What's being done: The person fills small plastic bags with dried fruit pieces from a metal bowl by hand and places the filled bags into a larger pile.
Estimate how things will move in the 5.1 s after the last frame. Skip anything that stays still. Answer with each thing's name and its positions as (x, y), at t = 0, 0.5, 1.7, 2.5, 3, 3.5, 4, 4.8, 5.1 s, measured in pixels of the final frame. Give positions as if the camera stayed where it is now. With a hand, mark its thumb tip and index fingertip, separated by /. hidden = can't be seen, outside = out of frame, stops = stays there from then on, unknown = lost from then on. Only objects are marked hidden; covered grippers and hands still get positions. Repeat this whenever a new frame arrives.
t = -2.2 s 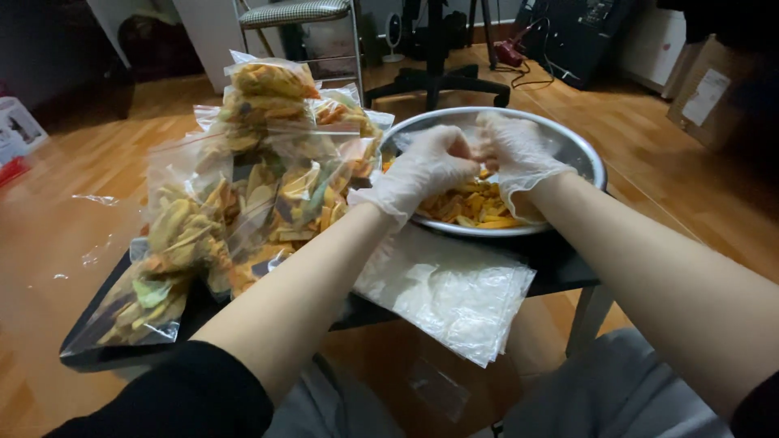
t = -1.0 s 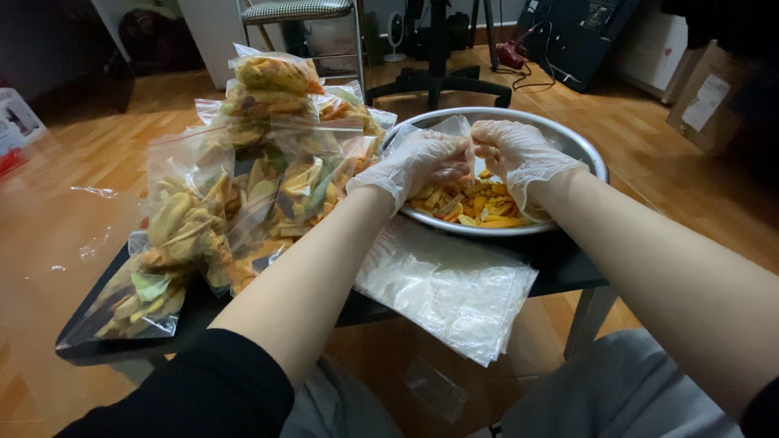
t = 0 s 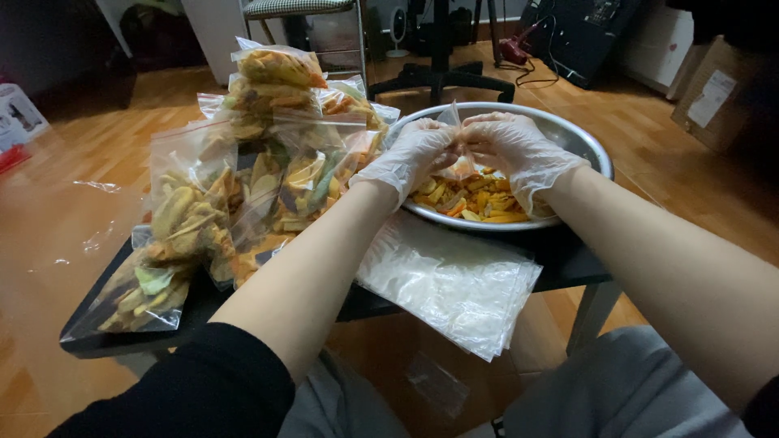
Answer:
clear zip plastic bag: (455, 144) (459, 140) (457, 134) (458, 135) (456, 131) (455, 131) (455, 138) (470, 162) (471, 147)
left hand: (467, 135)/(455, 133) (472, 134)/(456, 134) (472, 128)/(463, 131) (468, 124)/(460, 128) (459, 129)/(448, 129) (460, 123)/(448, 125) (468, 118)/(455, 128) (478, 149)/(473, 156) (458, 130)/(456, 137)
right hand: (456, 136)/(462, 122) (462, 124)/(468, 117) (463, 117)/(471, 119) (455, 111)/(467, 121) (458, 116)/(462, 120) (462, 110)/(467, 116) (454, 117)/(464, 127) (491, 75)/(467, 128) (506, 81)/(471, 134)

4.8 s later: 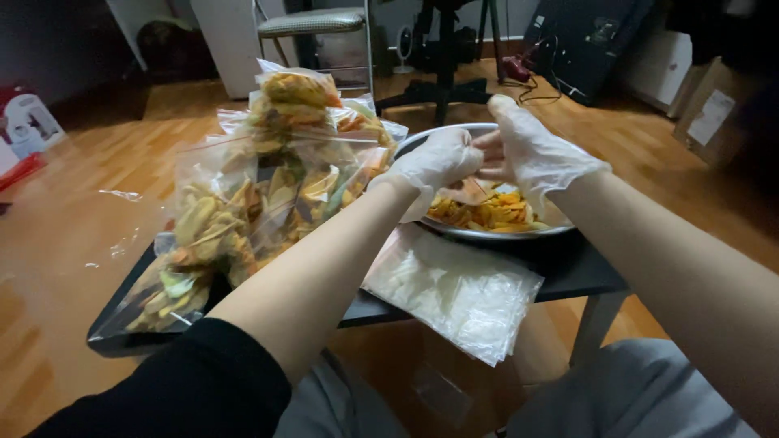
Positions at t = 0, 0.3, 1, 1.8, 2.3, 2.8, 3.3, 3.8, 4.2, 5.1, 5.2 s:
clear zip plastic bag: (472, 176) (473, 162) (477, 151) (471, 155) (455, 144) (471, 143) (471, 156) (443, 151) (440, 126) (431, 139) (440, 140)
handful of dried fruit pieces: hidden hidden hidden hidden hidden hidden hidden hidden (502, 212) (526, 219) (525, 217)
left hand: (480, 164)/(476, 171) (461, 146)/(460, 152) (474, 135)/(476, 138) (470, 136)/(470, 141) (500, 131)/(500, 133) (494, 151)/(503, 158) (477, 198)/(492, 116) (460, 164)/(449, 141) (462, 122)/(441, 113) (458, 149)/(429, 130) (471, 154)/(441, 129)
right hand: (492, 97)/(470, 145) (506, 102)/(473, 150) (480, 92)/(454, 124) (490, 98)/(442, 142) (509, 82)/(472, 128) (520, 77)/(446, 120) (508, 79)/(463, 119) (511, 91)/(470, 131) (449, 182)/(454, 194) (483, 219)/(473, 192) (486, 212)/(478, 192)

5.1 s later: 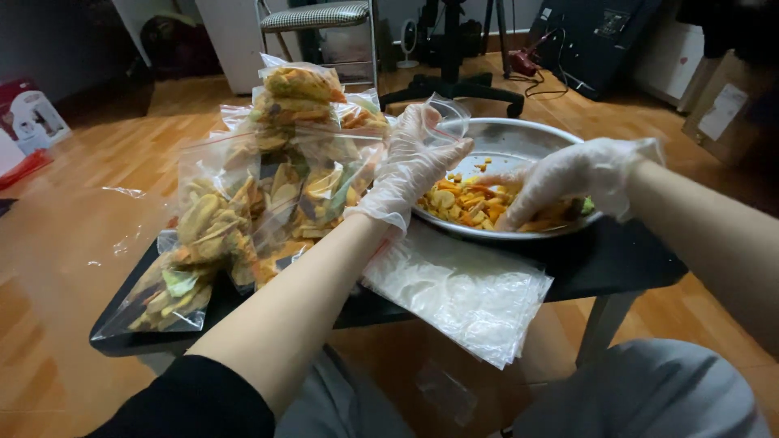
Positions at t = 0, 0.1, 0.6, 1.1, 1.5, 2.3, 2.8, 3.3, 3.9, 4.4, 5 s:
clear zip plastic bag: (441, 131) (449, 133) (467, 154) (470, 155) (478, 157) (461, 148) (466, 151) (461, 150) (462, 157) (464, 156) (466, 145)
handful of dried fruit pieces: (538, 214) (537, 212) (538, 146) (509, 144) hidden hidden hidden hidden hidden hidden hidden
handful of dried fruit pieces: hidden hidden hidden hidden (514, 203) (508, 201) (527, 135) (522, 134) (487, 131) hidden hidden
left hand: (468, 142)/(439, 123) (482, 147)/(450, 122) (504, 175)/(477, 149) (498, 167)/(473, 156) (504, 170)/(470, 148) (497, 144)/(458, 132) (500, 161)/(461, 143) (498, 153)/(450, 139) (486, 150)/(454, 137) (484, 155)/(448, 134) (501, 158)/(460, 118)
right hand: (494, 214)/(483, 186) (496, 206)/(488, 186) (521, 156)/(521, 138) (486, 154)/(489, 137) (489, 125)/(493, 135) (494, 213)/(475, 186) (507, 134)/(503, 118) (501, 138)/(492, 134) (462, 120)/(470, 113) (494, 122)/(495, 115) (497, 120)/(500, 122)

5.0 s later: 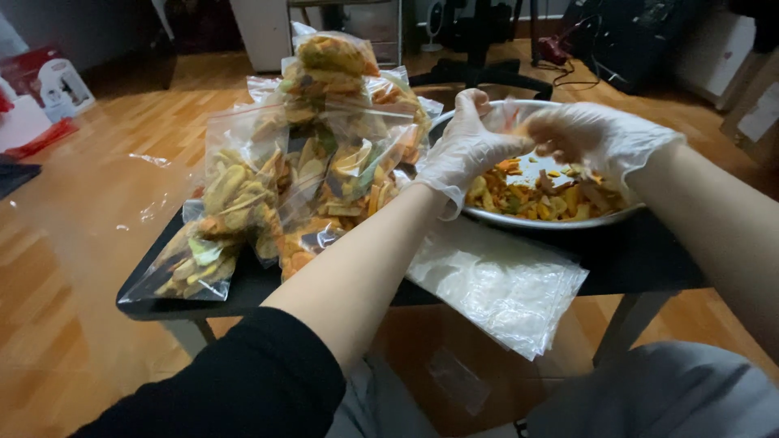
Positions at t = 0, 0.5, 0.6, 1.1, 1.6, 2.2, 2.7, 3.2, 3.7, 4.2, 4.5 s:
clear zip plastic bag: (499, 131) (516, 134) (516, 135) (518, 132) (515, 136) (513, 137) (511, 133) (509, 135) (509, 136) (511, 125) (507, 119)
handful of dried fruit pieces: hidden hidden (570, 198) (560, 199) (578, 138) (549, 101) (546, 103) (549, 120) (536, 119) hidden hidden
dark purple dried fruit strip: hidden hidden hidden hidden (613, 167) (560, 189) stops
left hand: (539, 146)/(496, 103) (529, 169)/(517, 104) (523, 168)/(518, 112) (540, 151)/(521, 115) (524, 159)/(522, 113) (541, 142)/(528, 112) (540, 143)/(524, 112) (543, 142)/(525, 109) (532, 151)/(524, 113) (516, 97)/(503, 95) (507, 79)/(505, 85)
right hand: (534, 108)/(536, 110) (537, 126)/(534, 132) (550, 140)/(540, 145) (540, 209)/(507, 185) (557, 133)/(553, 124) (564, 79)/(553, 64) (538, 87)/(547, 74) (541, 126)/(531, 114) (518, 116)/(518, 97) (571, 81)/(555, 58) (527, 117)/(513, 125)

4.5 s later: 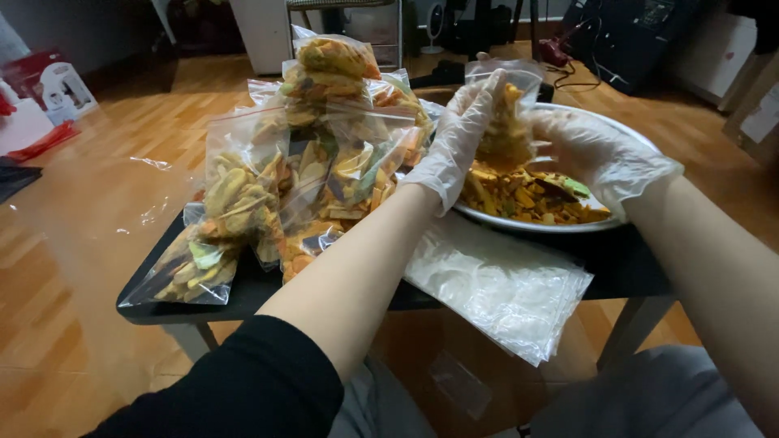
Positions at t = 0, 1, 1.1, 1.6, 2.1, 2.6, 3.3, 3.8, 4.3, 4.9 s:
clear zip plastic bag: (503, 119) (496, 140) (496, 141) (496, 116) (518, 137) (520, 143) (517, 136) (522, 132) (525, 134) (523, 119)
handful of dried fruit pieces: hidden hidden hidden (546, 195) (562, 176) (573, 108) (555, 112) hidden hidden hidden
dark purple dried fruit strip: (553, 189) (553, 189) (553, 189) hidden hidden hidden hidden hidden hidden (561, 118)
left hand: (502, 79)/(500, 86) (481, 84)/(512, 87) (501, 90)/(513, 85) (519, 131)/(505, 55) (521, 152)/(524, 78) (548, 158)/(532, 106) (549, 150)/(525, 110) (550, 149)/(526, 108) (557, 140)/(533, 101) (554, 125)/(535, 84)
right hand: (522, 117)/(509, 125) (516, 144)/(498, 142) (517, 134)/(508, 141) (508, 186)/(510, 158) (546, 186)/(539, 167) (556, 123)/(542, 114) (540, 98)/(538, 103) (563, 117)/(568, 107) (536, 97)/(545, 82) (576, 108)/(572, 91)

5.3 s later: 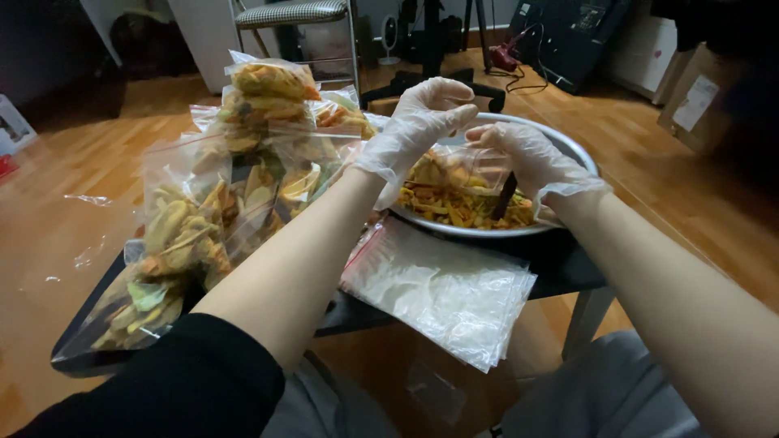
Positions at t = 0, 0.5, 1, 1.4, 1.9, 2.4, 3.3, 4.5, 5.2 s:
clear zip plastic bag: (456, 168) (452, 163) (452, 134) (456, 144) (468, 153) (463, 147) (468, 158) (466, 163) (469, 166)
left hand: (475, 105)/(471, 94) (451, 105)/(438, 86) (453, 104)/(447, 112) (446, 120)/(448, 125) (455, 112)/(450, 113) (438, 107)/(446, 104) (441, 107)/(434, 111) (430, 117)/(413, 101) (446, 120)/(425, 106)
right hand: (483, 144)/(466, 136) (493, 140)/(489, 131) (492, 78)/(488, 99) (457, 157)/(469, 141) (481, 109)/(485, 118) (487, 99)/(496, 103) (483, 104)/(493, 108) (485, 105)/(488, 113) (462, 115)/(477, 117)

